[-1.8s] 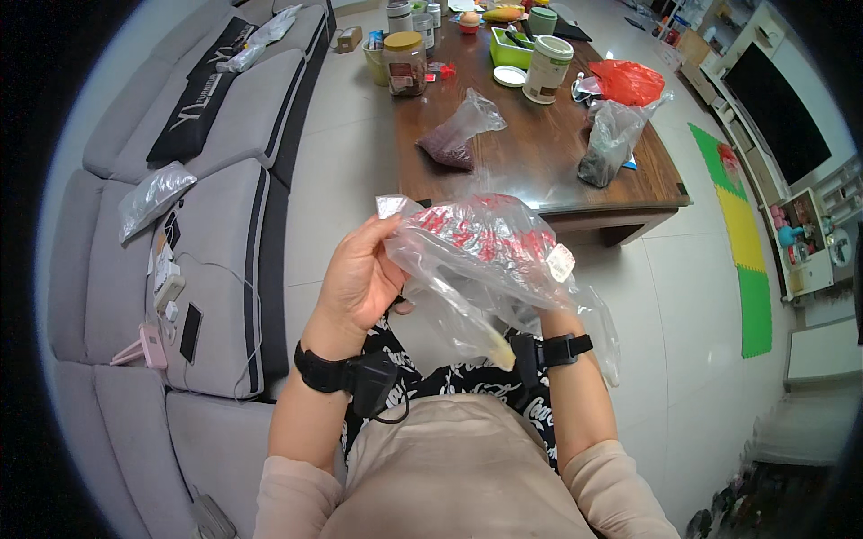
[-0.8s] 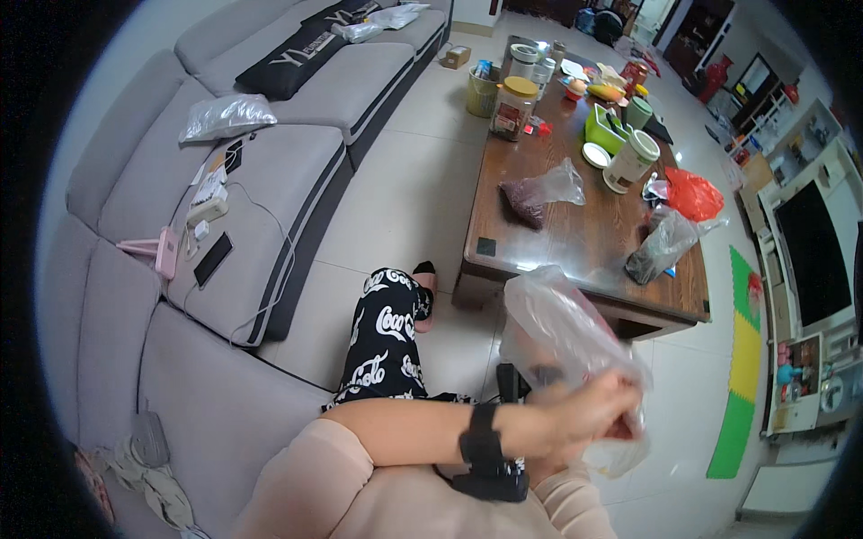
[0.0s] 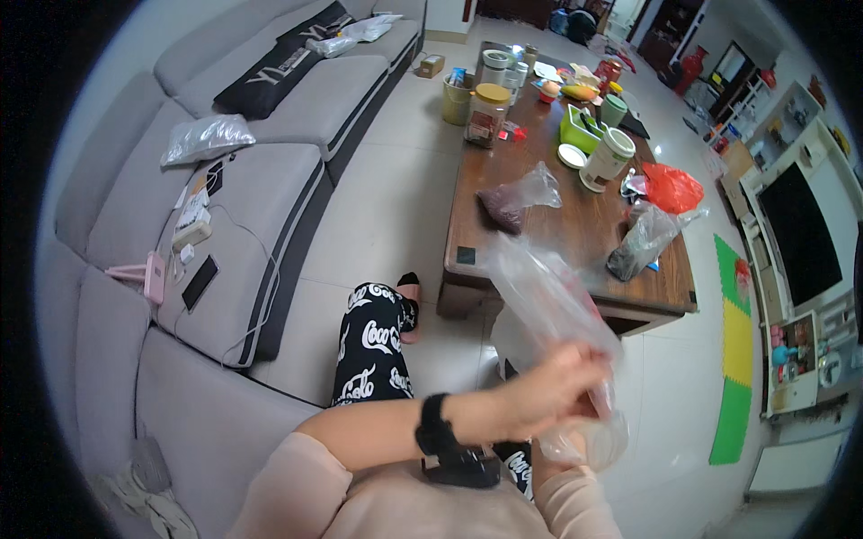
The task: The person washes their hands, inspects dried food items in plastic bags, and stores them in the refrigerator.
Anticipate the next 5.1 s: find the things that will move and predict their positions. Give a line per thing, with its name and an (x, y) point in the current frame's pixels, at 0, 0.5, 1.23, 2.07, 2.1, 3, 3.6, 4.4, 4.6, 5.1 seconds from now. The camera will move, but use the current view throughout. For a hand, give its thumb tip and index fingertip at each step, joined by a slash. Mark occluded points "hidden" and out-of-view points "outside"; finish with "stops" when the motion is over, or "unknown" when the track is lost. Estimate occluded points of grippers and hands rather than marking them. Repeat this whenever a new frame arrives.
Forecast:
clear plastic bag with red print: (556, 317) (526, 300) (525, 304) (669, 349) (670, 349) (625, 369) stops
handful of loose red beans: hidden hidden hidden hidden hidden (490, 336) (489, 345) (481, 361) (471, 343) (363, 308)
left hand: (597, 364)/(605, 358) (467, 253)/(486, 256) (462, 267)/(485, 268) (524, 302)/(541, 303) (525, 303)/(542, 303) (473, 313)/(494, 304) (476, 319)/(495, 313) (484, 318)/(515, 314) (470, 307)/(501, 302) (354, 281)/(370, 262)
right hand: (502, 317)/(507, 294) (552, 331)/(546, 338) (657, 316)/(635, 312) (705, 391)/(691, 380) (699, 389)/(685, 377) (547, 349)/(500, 297) (541, 356)/(507, 299) (502, 399)/(479, 333) (603, 362)/(555, 315) (627, 399)/(623, 381)

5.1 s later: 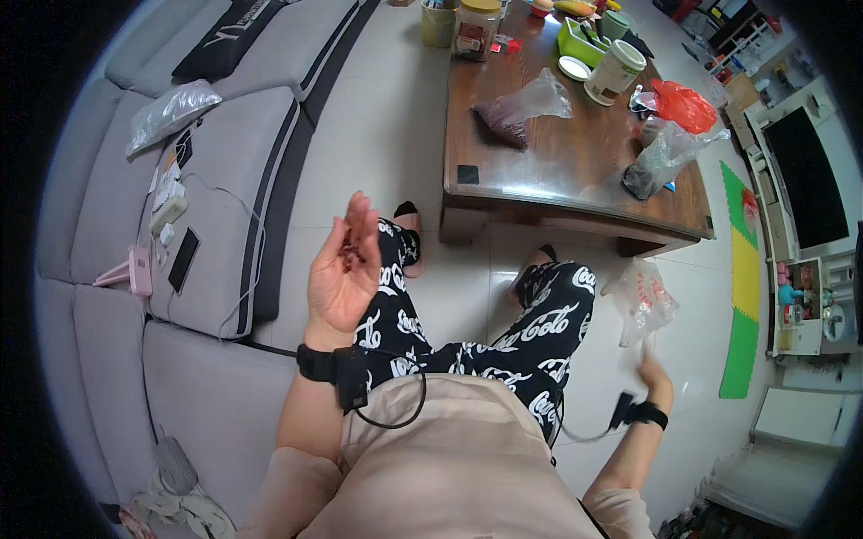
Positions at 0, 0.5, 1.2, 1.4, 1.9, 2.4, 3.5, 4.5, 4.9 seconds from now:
handful of loose red beans: (351, 256) (342, 279) (365, 273) (384, 292) (409, 343) (463, 298) (413, 220) (340, 194) (318, 189)
left hand: (336, 224)/(352, 198) (336, 252)/(348, 221) (364, 246)/(381, 210) (389, 259)/(409, 225) (350, 284)/(440, 251) (359, 256)/(469, 208) (367, 187)/(353, 171) (328, 182)/(351, 166) (307, 184)/(325, 162)
right hand: (660, 343)/(654, 322) (647, 354)/(652, 347) (529, 292)/(538, 269) (502, 315)/(511, 284) (511, 304)/(472, 268) (496, 244)/(452, 211) (440, 180)/(411, 172) (326, 162)/(335, 146) (361, 140)/(365, 135)

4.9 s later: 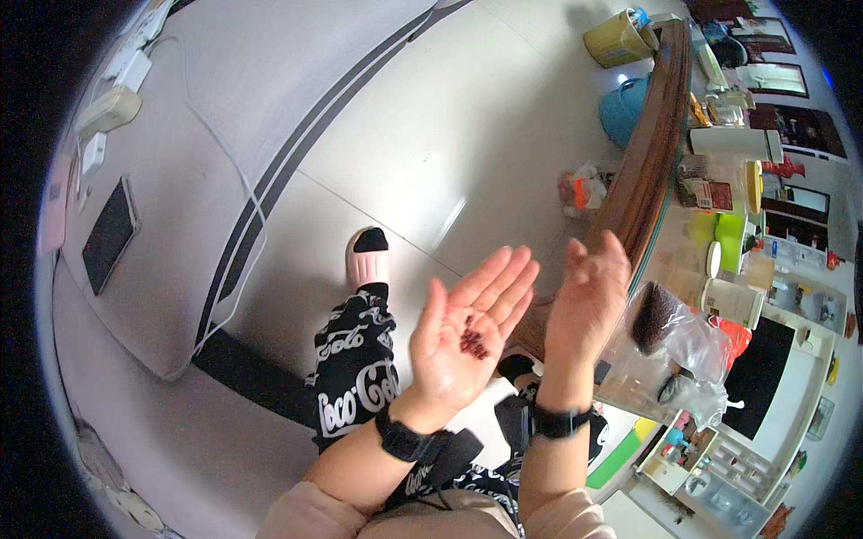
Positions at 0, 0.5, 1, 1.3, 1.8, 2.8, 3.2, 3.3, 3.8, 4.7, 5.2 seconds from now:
handful of loose red beans: (472, 342) (437, 251) hidden hidden hidden hidden (421, 244) (418, 265) outside outside (673, 527)
left hand: (430, 277)/(509, 252) (361, 229)/(432, 208) (425, 202)/(484, 195) (399, 234)/(460, 222) (400, 214)/(458, 204) (388, 199)/(443, 196) (366, 179)/(441, 165) (356, 188)/(449, 169) outside/(685, 523) unknown
right hand: (598, 258)/(598, 233) (495, 206)/(520, 209) (545, 216)/(552, 224) (547, 238)/(552, 237) (544, 239)/(545, 240) (525, 209)/(525, 212) (508, 167)/(507, 165) (516, 209)/(534, 189) (673, 534)/(684, 503) outside (706, 502)/(727, 498)

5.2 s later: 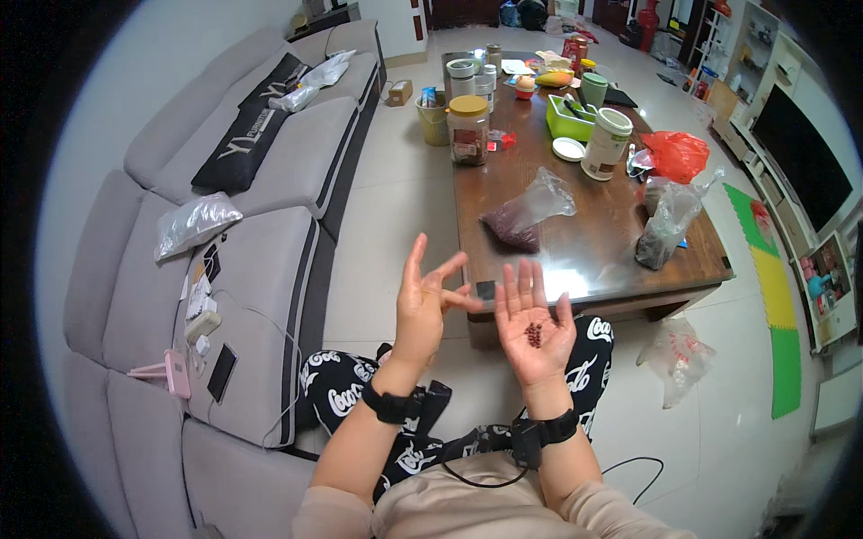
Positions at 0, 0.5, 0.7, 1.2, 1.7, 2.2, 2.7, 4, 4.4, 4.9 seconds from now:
clear bag of red beans: (522, 217) (522, 217) (522, 217) (536, 217) (532, 218) (530, 229) (523, 220) (526, 140) (647, 111) (803, 204)
handful of loose red beans: (534, 334) (628, 244) (631, 198) (609, 186) hidden hidden hidden hidden hidden hidden
left hand: (445, 276)/(432, 240) (559, 213)/(544, 167) (560, 213)/(540, 158) (547, 219)/(524, 168) (541, 226)/(518, 177) (533, 236)/(511, 187) (527, 251)/(499, 195) (580, 28)/(581, 35) (716, 1)/outside unknown
right hand: (567, 290)/(538, 262) (658, 219)/(642, 190) (664, 180)/(644, 151) (645, 167)/(617, 139) (609, 138)/(580, 124) (577, 224)/(580, 217) (574, 178)/(569, 180) (573, 67)/(538, 67) (685, 11)/(666, 6) unknown

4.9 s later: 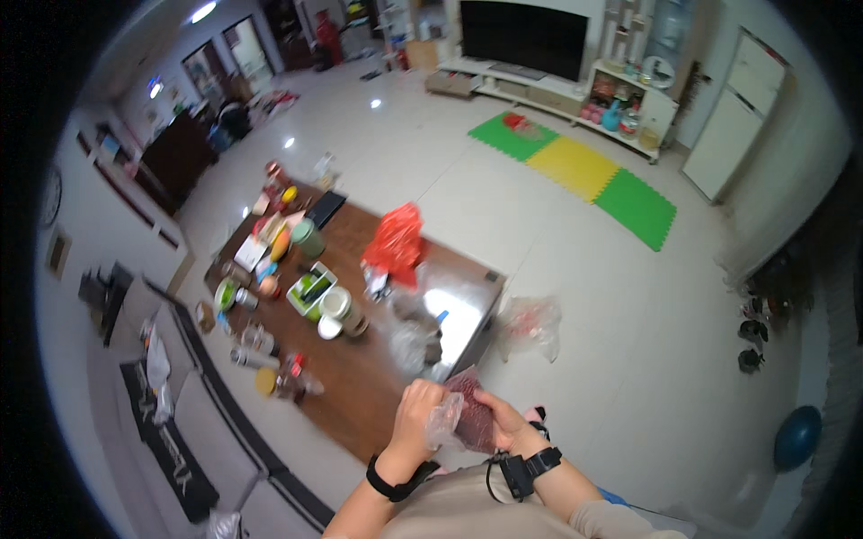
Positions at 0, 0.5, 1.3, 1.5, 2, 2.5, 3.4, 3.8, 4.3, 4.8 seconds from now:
clear bag of red beans: (462, 412) (734, 266) (829, 298) (842, 328) hidden hidden hidden hidden hidden hidden
left hand: (460, 404)/(450, 400) (724, 243)/(723, 239) (835, 291)/(834, 292) (848, 326)/(847, 329) unknown
right hand: (479, 389)/(456, 393) (740, 276)/(730, 261) (830, 307)/(825, 301) (842, 330)/(839, 330) unknown

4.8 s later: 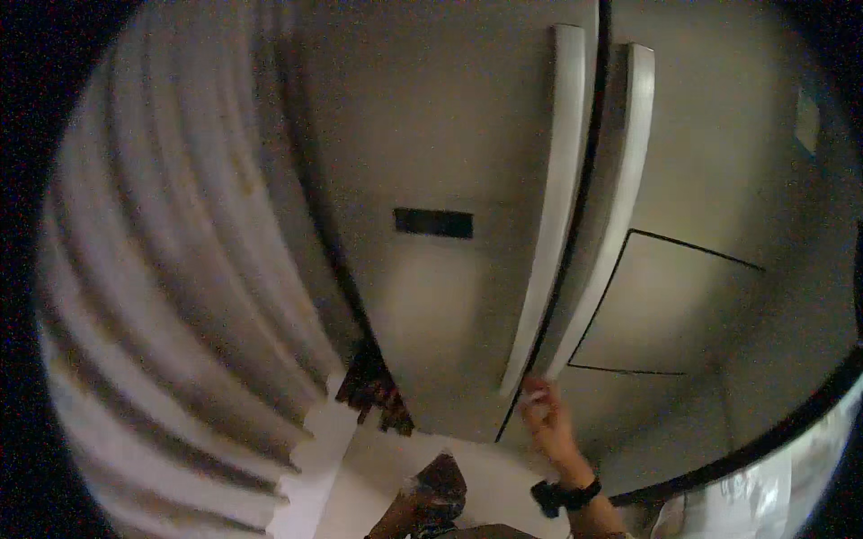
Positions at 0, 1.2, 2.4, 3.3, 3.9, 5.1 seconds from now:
clear bag of red beans: (437, 490) (426, 336) (400, 304) (435, 366) (431, 409) (468, 433)
steel refrigerator door with hatch: (667, 296) (661, 234) (693, 214) (711, 273) stops
left hand: (430, 489)/(429, 468) (414, 325)/(430, 321) (390, 296)/(404, 291) (423, 365)/(432, 354) (418, 408)/(433, 391) (450, 473)/(453, 440)
right hand: (524, 403)/(535, 379) (608, 318)/(608, 329) (747, 323)/(745, 315) (632, 413)/(633, 400) (518, 269)/(503, 266) (543, 150)/(523, 142)

